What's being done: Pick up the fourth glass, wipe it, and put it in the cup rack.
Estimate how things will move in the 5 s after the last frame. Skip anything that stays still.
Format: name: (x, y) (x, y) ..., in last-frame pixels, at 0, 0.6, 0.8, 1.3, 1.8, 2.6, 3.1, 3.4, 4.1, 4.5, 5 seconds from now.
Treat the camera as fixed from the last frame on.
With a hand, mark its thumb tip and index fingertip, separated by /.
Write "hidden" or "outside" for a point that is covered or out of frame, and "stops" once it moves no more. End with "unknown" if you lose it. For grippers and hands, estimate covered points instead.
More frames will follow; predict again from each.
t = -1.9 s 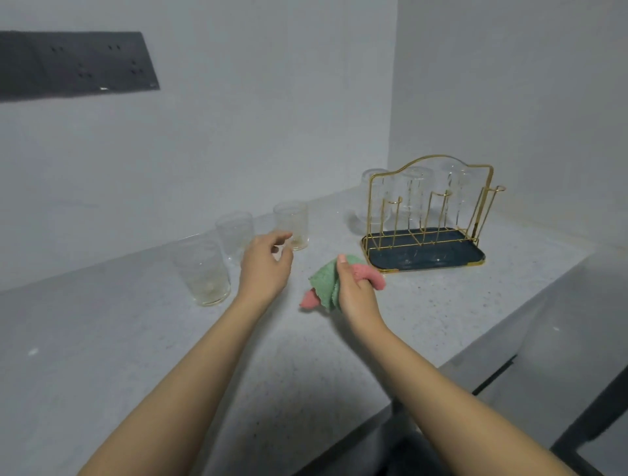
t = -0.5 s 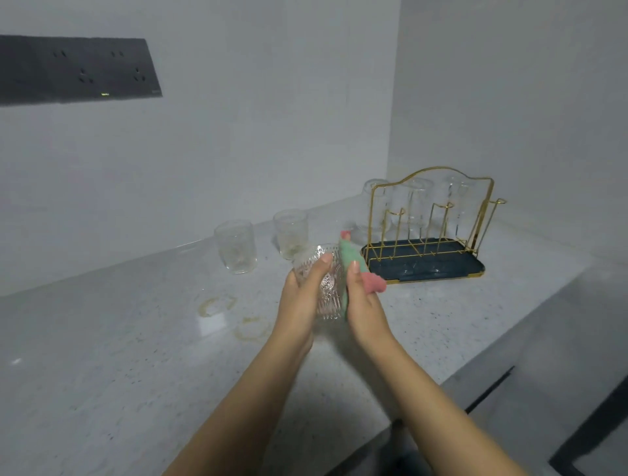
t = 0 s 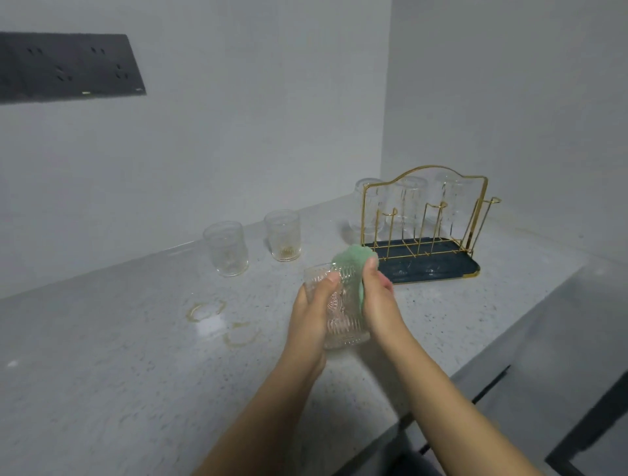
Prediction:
green and pink cloth: (359, 268) (377, 281) (362, 278) (368, 279) (366, 275) (377, 280) (401, 276) (361, 312) (362, 303) (376, 302) (373, 305)
clear textured glass: (337, 304) (335, 301) (324, 301) (339, 301) (338, 308) (340, 303) (356, 295) (341, 312) (345, 304) (360, 301) (358, 303)
left hand: (334, 276)/(344, 276) (322, 271)/(320, 277) (348, 280)/(328, 277) (331, 272)/(323, 280) (354, 277)/(339, 277) (334, 268)/(345, 280) (340, 278)/(347, 279) (331, 274)/(334, 285) (336, 269)/(344, 277) (342, 274)/(350, 274) (346, 278)/(347, 274)
right hand: (367, 257)/(354, 267) (355, 270)/(343, 293) (358, 272)/(345, 275) (367, 264)/(363, 274) (365, 262)/(355, 272) (361, 270)/(349, 253) (396, 245)/(390, 283) (334, 312)/(327, 308) (326, 318)/(343, 334) (352, 291)/(351, 296) (347, 288)/(343, 309)

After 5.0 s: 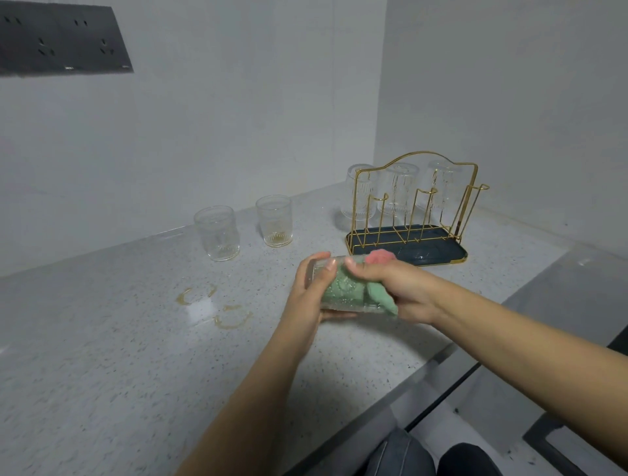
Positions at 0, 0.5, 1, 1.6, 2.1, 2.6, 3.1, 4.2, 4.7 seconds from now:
green and pink cloth: (363, 286) (375, 286) (376, 292) (377, 290) (381, 295) (371, 320) (389, 262) (371, 258) (375, 247)
clear textured glass: (348, 285) (355, 286) (358, 293) (356, 291) (362, 300) (364, 308) (353, 278) (324, 272) (347, 296)
left hand: (338, 260)/(338, 257) (349, 263)/(347, 255) (348, 267)/(351, 264) (349, 259)/(353, 266) (359, 271)/(362, 279) (358, 270)/(367, 290) (338, 259)/(343, 270) (336, 257)/(342, 252) (358, 268)/(363, 272)
right hand: (338, 269)/(333, 290) (356, 266)/(364, 310) (353, 272)/(356, 300) (347, 299)/(355, 328) (348, 294)/(348, 330) (367, 337)/(367, 325) (362, 258)/(366, 269) (385, 239)/(350, 242) (376, 218)/(359, 258)

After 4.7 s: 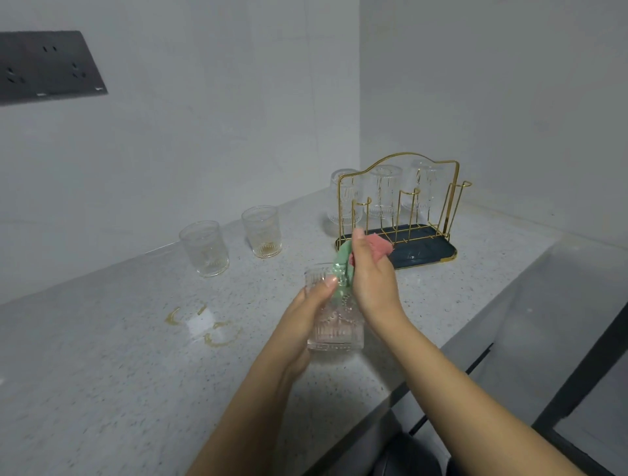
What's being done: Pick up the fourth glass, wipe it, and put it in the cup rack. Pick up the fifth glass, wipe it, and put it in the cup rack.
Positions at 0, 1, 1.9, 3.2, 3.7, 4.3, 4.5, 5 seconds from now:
green and pink cloth: (357, 254) (369, 254) (381, 249) (426, 245) (446, 241) (444, 250) (442, 252) (325, 278)
clear textured glass: (334, 306) (340, 278) (346, 279) (397, 195) (406, 173) (408, 217) stops
left hand: (342, 277)/(349, 280) (350, 279)/(336, 281) (335, 270)/(346, 278) (408, 197)/(372, 177) (436, 160)/(396, 129) (440, 200)/(408, 176) (438, 192)/(408, 172) (291, 210)/(294, 203)
right hand: (356, 226)/(342, 267) (380, 215)/(372, 259) (382, 216)/(379, 258) (445, 202)/(425, 228) (473, 196)/(450, 218) (468, 209)/(449, 223) (457, 207)/(432, 229) (320, 242)/(329, 247)

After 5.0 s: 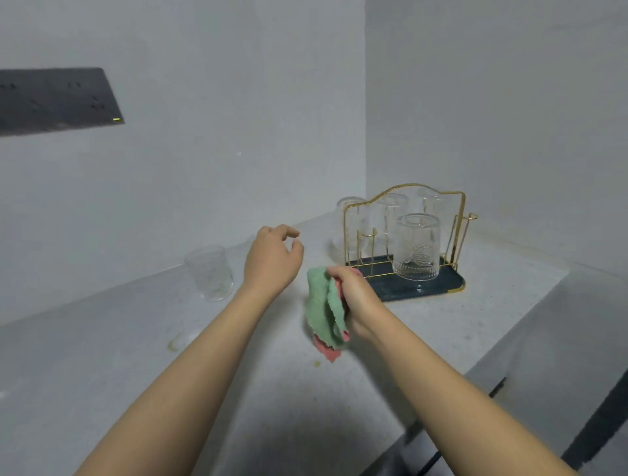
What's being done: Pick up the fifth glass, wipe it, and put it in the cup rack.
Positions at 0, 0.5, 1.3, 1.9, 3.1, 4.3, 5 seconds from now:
green and pink cloth: (327, 311) (265, 297) (279, 280) (315, 305) (339, 314) (333, 302) (338, 318)
clear textured glass: (210, 273) (208, 265) (249, 288) (284, 315) (305, 317) (314, 333) (305, 321)
left hand: (294, 240)/(298, 232) (227, 261)/(189, 244) (259, 261)/(249, 266) (290, 295)/(284, 293) (314, 310)/(303, 297) (320, 301)/(308, 296) (294, 294)/(297, 289)
right hand: (322, 273)/(331, 279) (261, 264)/(254, 286) (293, 250)/(271, 288) (290, 303)/(299, 266) (334, 287)/(314, 288) (341, 273)/(332, 283) (332, 303)/(313, 305)

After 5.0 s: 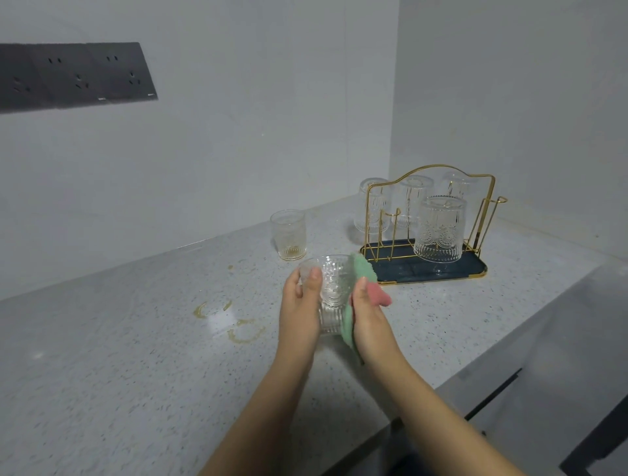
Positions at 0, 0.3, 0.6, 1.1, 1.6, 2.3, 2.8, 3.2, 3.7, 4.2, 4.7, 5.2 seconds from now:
green and pink cloth: (360, 292) (356, 305) (359, 296) (374, 263) (375, 304) (371, 325) (363, 326) (364, 312) (369, 315) (378, 322) (383, 325) (385, 319)
clear textured glass: (328, 293) (326, 304) (331, 296) (357, 317) (349, 324) (355, 324) (357, 321) (359, 308) (365, 311) (367, 315) (372, 317) (371, 310)
left hand: (319, 265)/(320, 263) (341, 274)/(333, 276) (327, 262)/(328, 262) (372, 291)/(371, 297) (360, 294)/(363, 297) (341, 286)/(359, 302) (348, 288)/(368, 314) (345, 279)/(348, 281) (352, 280)/(357, 285) (354, 282)/(359, 289) (364, 280)/(361, 286) (364, 285)/(360, 277)
right hand: (356, 276)/(335, 279) (346, 253)/(339, 268) (347, 280)/(326, 285) (402, 230)/(389, 240) (361, 252)/(337, 278) (369, 347)/(344, 331) (350, 361)/(340, 344) (345, 321)/(330, 318) (354, 332)/(343, 320) (357, 325)/(342, 319) (366, 324)/(348, 316) (363, 310)/(346, 311)

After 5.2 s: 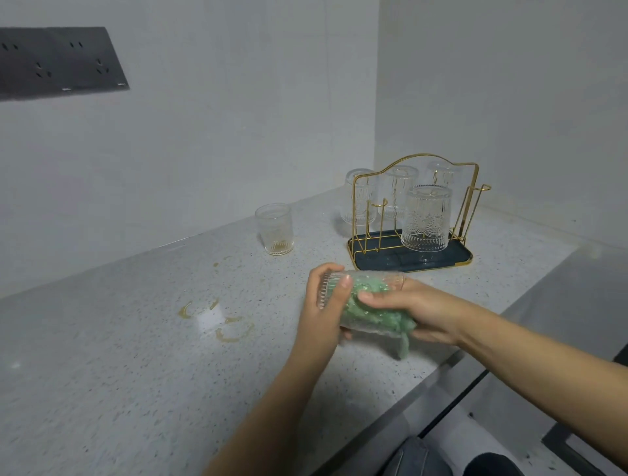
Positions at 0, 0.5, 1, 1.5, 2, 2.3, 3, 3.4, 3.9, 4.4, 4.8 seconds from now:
green and pink cloth: (376, 311) (373, 290) (388, 285) (371, 311) (351, 310) (358, 308) (357, 262) (372, 282) (377, 273) (374, 272) (382, 273)
clear textured glass: (361, 302) (359, 304) (361, 311) (313, 281) (315, 281) (324, 282) (350, 310) (353, 311) (352, 291) stops
left hand: (353, 277)/(349, 269) (342, 271)/(366, 304) (366, 296)/(371, 293) (314, 262)/(320, 257) (332, 267)/(317, 257) (334, 268)/(325, 258) (366, 285)/(361, 284) (341, 272)/(382, 298) (338, 274)/(375, 287) (334, 275)/(367, 289) (341, 276)/(380, 296)
right hand: (354, 302)/(336, 305) (366, 331)/(356, 322) (377, 302)/(361, 283) (380, 291)/(377, 278) (372, 276)/(327, 274) (377, 275)/(338, 274) (381, 234)/(359, 236) (386, 231)/(379, 267) (395, 228)/(388, 270) (394, 228)/(388, 267) (401, 229)/(391, 263)

